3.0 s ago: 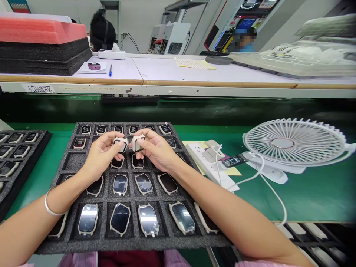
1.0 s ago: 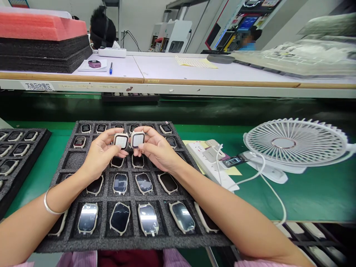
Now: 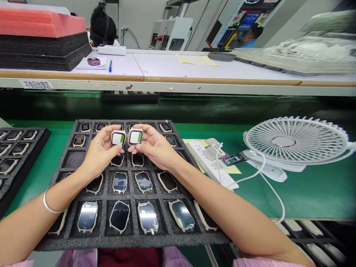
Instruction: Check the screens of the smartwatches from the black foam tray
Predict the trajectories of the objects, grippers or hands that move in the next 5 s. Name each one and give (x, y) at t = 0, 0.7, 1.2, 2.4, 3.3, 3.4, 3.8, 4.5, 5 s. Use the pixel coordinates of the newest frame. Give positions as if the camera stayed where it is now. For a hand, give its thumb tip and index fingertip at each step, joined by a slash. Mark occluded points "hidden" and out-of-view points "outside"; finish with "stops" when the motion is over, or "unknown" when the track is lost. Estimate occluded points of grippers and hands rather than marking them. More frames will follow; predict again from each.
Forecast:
smartwatch with silver case: (118, 138) (118, 139) (120, 138) (121, 138) (121, 143) (122, 143) (117, 144) (83, 143) (77, 156)
smartwatch with silver case: (135, 136) (138, 138) (137, 137) (140, 136) (143, 139) (142, 139) (136, 139) (112, 150) (96, 160)
left hand: (126, 146)/(121, 128) (125, 142)/(120, 129) (124, 146)/(122, 129) (125, 144)/(121, 126) (115, 131)/(123, 134) (117, 133)/(123, 133) (128, 142)/(120, 136) (90, 153)/(89, 135) (91, 158)/(91, 143)
right hand: (133, 146)/(134, 129) (135, 143)/(136, 131) (136, 144)/(136, 131) (135, 145)/(138, 129) (144, 127)/(140, 130) (139, 134)/(140, 131) (140, 136)/(134, 131) (111, 161)/(107, 146) (110, 150)/(108, 141)

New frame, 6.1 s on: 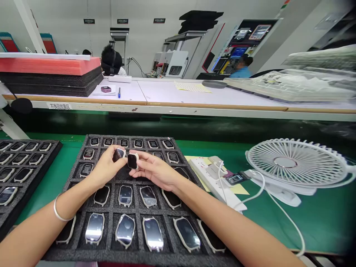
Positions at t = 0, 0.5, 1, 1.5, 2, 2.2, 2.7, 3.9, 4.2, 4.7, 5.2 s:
smartwatch with silver case: (118, 155) (119, 157) (120, 159) (120, 160) (121, 159) (121, 159) (121, 159) (121, 159) (120, 157) (127, 157) (127, 159)
smartwatch with silver case: (132, 161) (134, 160) (135, 162) (135, 164) (135, 163) (135, 163) (135, 163) (135, 162) (135, 160) (141, 160) (140, 160)
right hand: (135, 161)/(129, 152) (138, 163)/(129, 154) (139, 166)/(128, 155) (140, 168)/(128, 157) (140, 168)/(128, 156) (140, 167)/(129, 156) (140, 167)/(130, 156) (140, 167)/(130, 157) (139, 162)/(130, 153) (143, 151)/(137, 150) (139, 163)/(136, 153)

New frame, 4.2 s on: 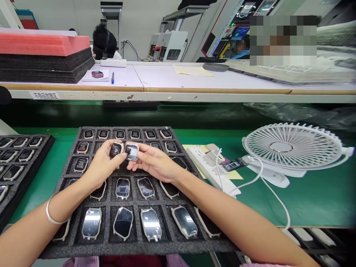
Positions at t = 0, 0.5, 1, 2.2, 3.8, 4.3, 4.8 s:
smartwatch with silver case: (116, 150) (122, 150) (123, 152) (125, 153) (125, 153) (160, 242) (112, 141)
smartwatch with silver case: (131, 152) (138, 152) (137, 152) (139, 152) (138, 152) (136, 149) (165, 197)
left hand: (127, 153)/(122, 143) (122, 145)/(123, 140) (126, 154)/(125, 144) (126, 149)/(127, 146) (126, 153)/(126, 145) unknown
right hand: (135, 154)/(126, 145) (140, 143)/(133, 142) (136, 156)/(133, 145) (136, 148)/(134, 146) (137, 158)/(133, 145) (134, 160)/(130, 140) (154, 208)/(142, 176)

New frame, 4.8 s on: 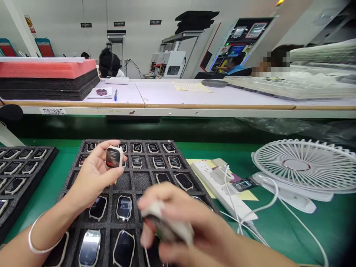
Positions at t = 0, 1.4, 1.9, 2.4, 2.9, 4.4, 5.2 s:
smartwatch with silver case: (113, 157) (124, 164) (124, 164) (124, 164) (125, 164) (128, 167) (124, 142)
smartwatch with silver case: (166, 225) (140, 164) (140, 164) (140, 164) (140, 164) (144, 165) (141, 141)
left hand: (125, 167)/(118, 143) (129, 172)/(126, 155) (128, 173)/(126, 154) (128, 175)/(126, 154) (127, 176)/(127, 154) (129, 169)/(130, 155) (122, 148)/(125, 128)
right hand: (155, 237)/(141, 199) (141, 175)/(137, 156) (140, 174)/(137, 155) (140, 174)/(137, 155) (140, 174)/(138, 155) (140, 168)/(140, 156) (145, 133)/(137, 130)

